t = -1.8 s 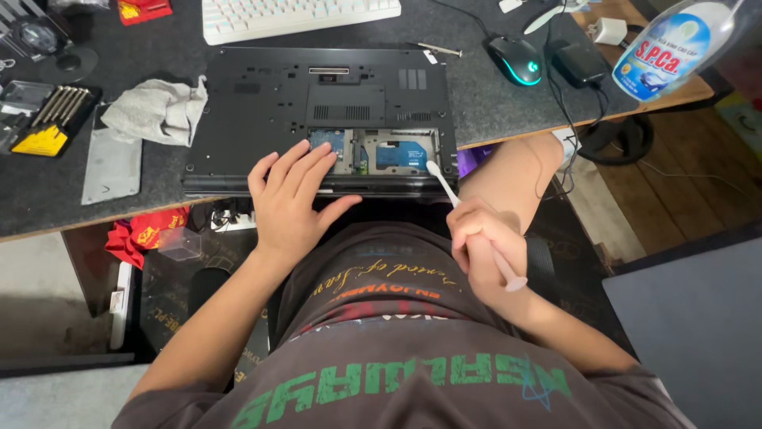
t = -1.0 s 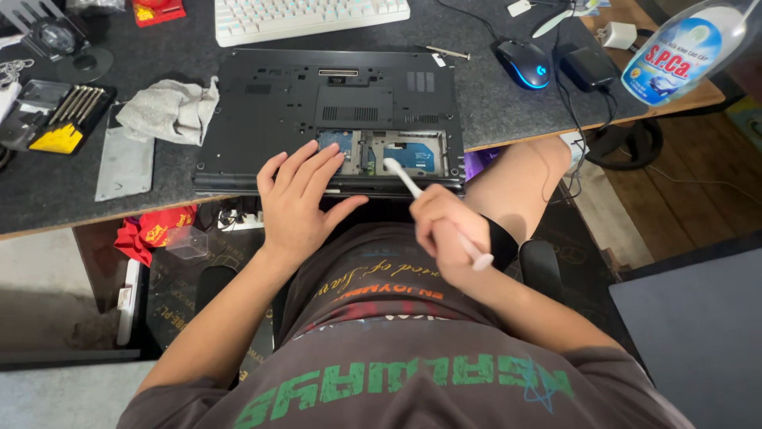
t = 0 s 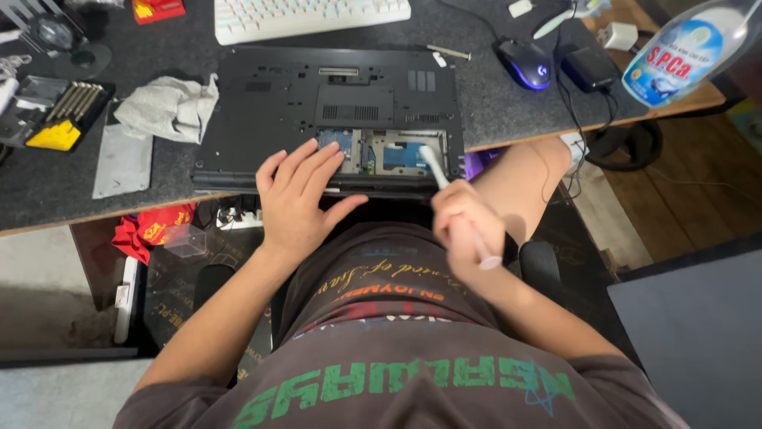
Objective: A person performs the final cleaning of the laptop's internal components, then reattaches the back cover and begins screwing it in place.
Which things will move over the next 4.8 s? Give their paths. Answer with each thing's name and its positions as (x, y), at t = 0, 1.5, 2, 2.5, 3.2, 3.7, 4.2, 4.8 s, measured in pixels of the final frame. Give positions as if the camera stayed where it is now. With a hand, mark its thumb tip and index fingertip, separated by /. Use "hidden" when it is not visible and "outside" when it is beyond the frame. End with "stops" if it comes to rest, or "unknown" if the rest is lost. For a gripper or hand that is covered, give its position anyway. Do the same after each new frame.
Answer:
white and pink toothbrush: (456, 203) (469, 187) (443, 180) (442, 160) (455, 163) (453, 163) (530, 174) (555, 212)
right hand: (452, 209)/(444, 250) (468, 187)/(467, 180) (444, 186)/(440, 182) (442, 165)/(442, 158) (457, 174)/(456, 162) (455, 171)/(451, 161) (552, 174)/(542, 179) (598, 198)/(575, 214)

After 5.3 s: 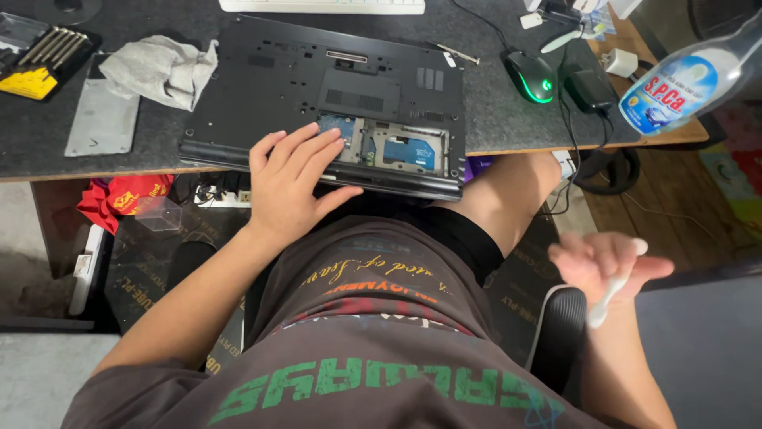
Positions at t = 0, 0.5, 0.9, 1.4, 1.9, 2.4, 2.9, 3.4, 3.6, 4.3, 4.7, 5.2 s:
white and pink toothbrush: (618, 281) (575, 231) (536, 185) (444, 144) (504, 190) (475, 185) (466, 201) (458, 200) (453, 213) (452, 209) (453, 199) (448, 204)

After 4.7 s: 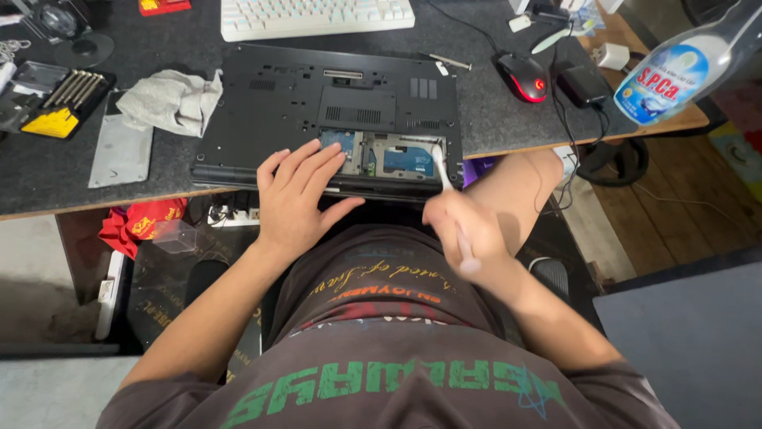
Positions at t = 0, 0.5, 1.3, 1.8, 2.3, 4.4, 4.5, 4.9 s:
white and pink toothbrush: (452, 205) (448, 210) (467, 195) (485, 204) (491, 185) (484, 167) (484, 169) (486, 175)
right hand: (433, 211)/(425, 227) (424, 225)/(417, 223) (452, 204)/(454, 185) (481, 206)/(461, 193) (493, 198)/(470, 181) (483, 172)/(466, 164) (485, 174)/(467, 168) (488, 177)/(466, 172)

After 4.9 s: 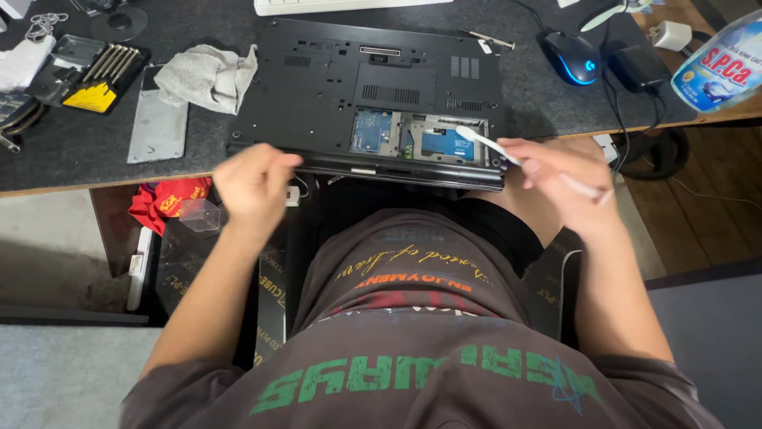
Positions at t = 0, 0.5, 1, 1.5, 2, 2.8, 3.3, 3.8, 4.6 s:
white and pink toothbrush: (531, 164) (539, 163) (522, 173) (531, 176) (532, 170) (535, 190) (526, 176) (535, 191) (525, 183)
left hand: (296, 155)/(291, 175) (297, 130)/(292, 135) stops
right hand: (533, 167)/(509, 160) (531, 167)/(515, 166) (517, 175)/(502, 171) (530, 176)/(500, 181) (564, 179)/(535, 208) (535, 183)/(513, 204) (530, 181)/(515, 221) (541, 185)/(536, 232) (525, 184)/(522, 231)

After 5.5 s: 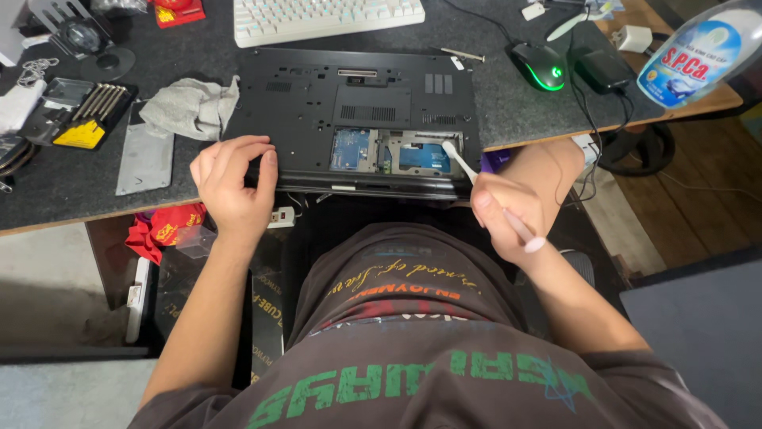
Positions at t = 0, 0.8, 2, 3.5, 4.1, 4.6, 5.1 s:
white and pink toothbrush: (489, 194) (495, 212) (480, 201) (496, 205) (501, 217) (488, 195) (494, 213)
right hand: (483, 194)/(489, 239) (494, 205)/(493, 252) (477, 199)/(478, 246) (499, 203)/(498, 245) (504, 212)/(498, 256) (497, 196)/(490, 241) (495, 209)/(492, 255)

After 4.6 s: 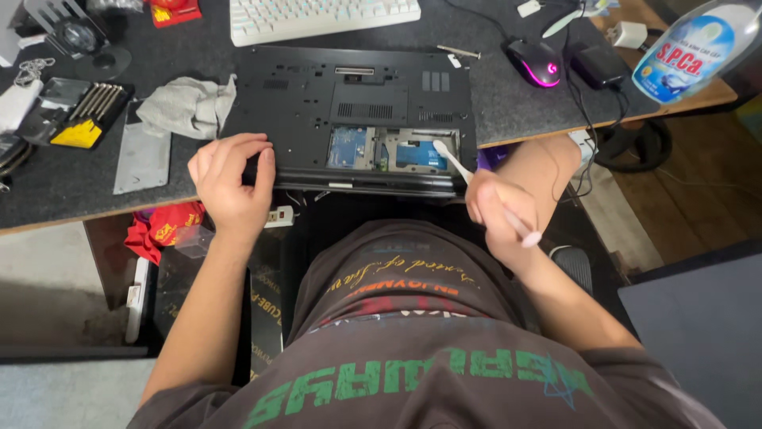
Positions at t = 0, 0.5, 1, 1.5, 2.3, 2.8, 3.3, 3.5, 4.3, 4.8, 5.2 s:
white and pink toothbrush: (483, 192) (489, 210) (478, 197) (490, 212) (480, 196) (480, 205) (484, 190) (494, 203) (486, 197) (492, 191) (468, 181)
right hand: (492, 193)/(485, 238) (490, 206)/(488, 251) (480, 197)/(480, 241) (488, 208)/(489, 253) (483, 193)/(479, 240) (475, 207)/(480, 246) (478, 195)/(464, 178) (485, 204)/(474, 192) (473, 202)/(458, 191) (487, 194)/(467, 188) (459, 189)/(444, 180)

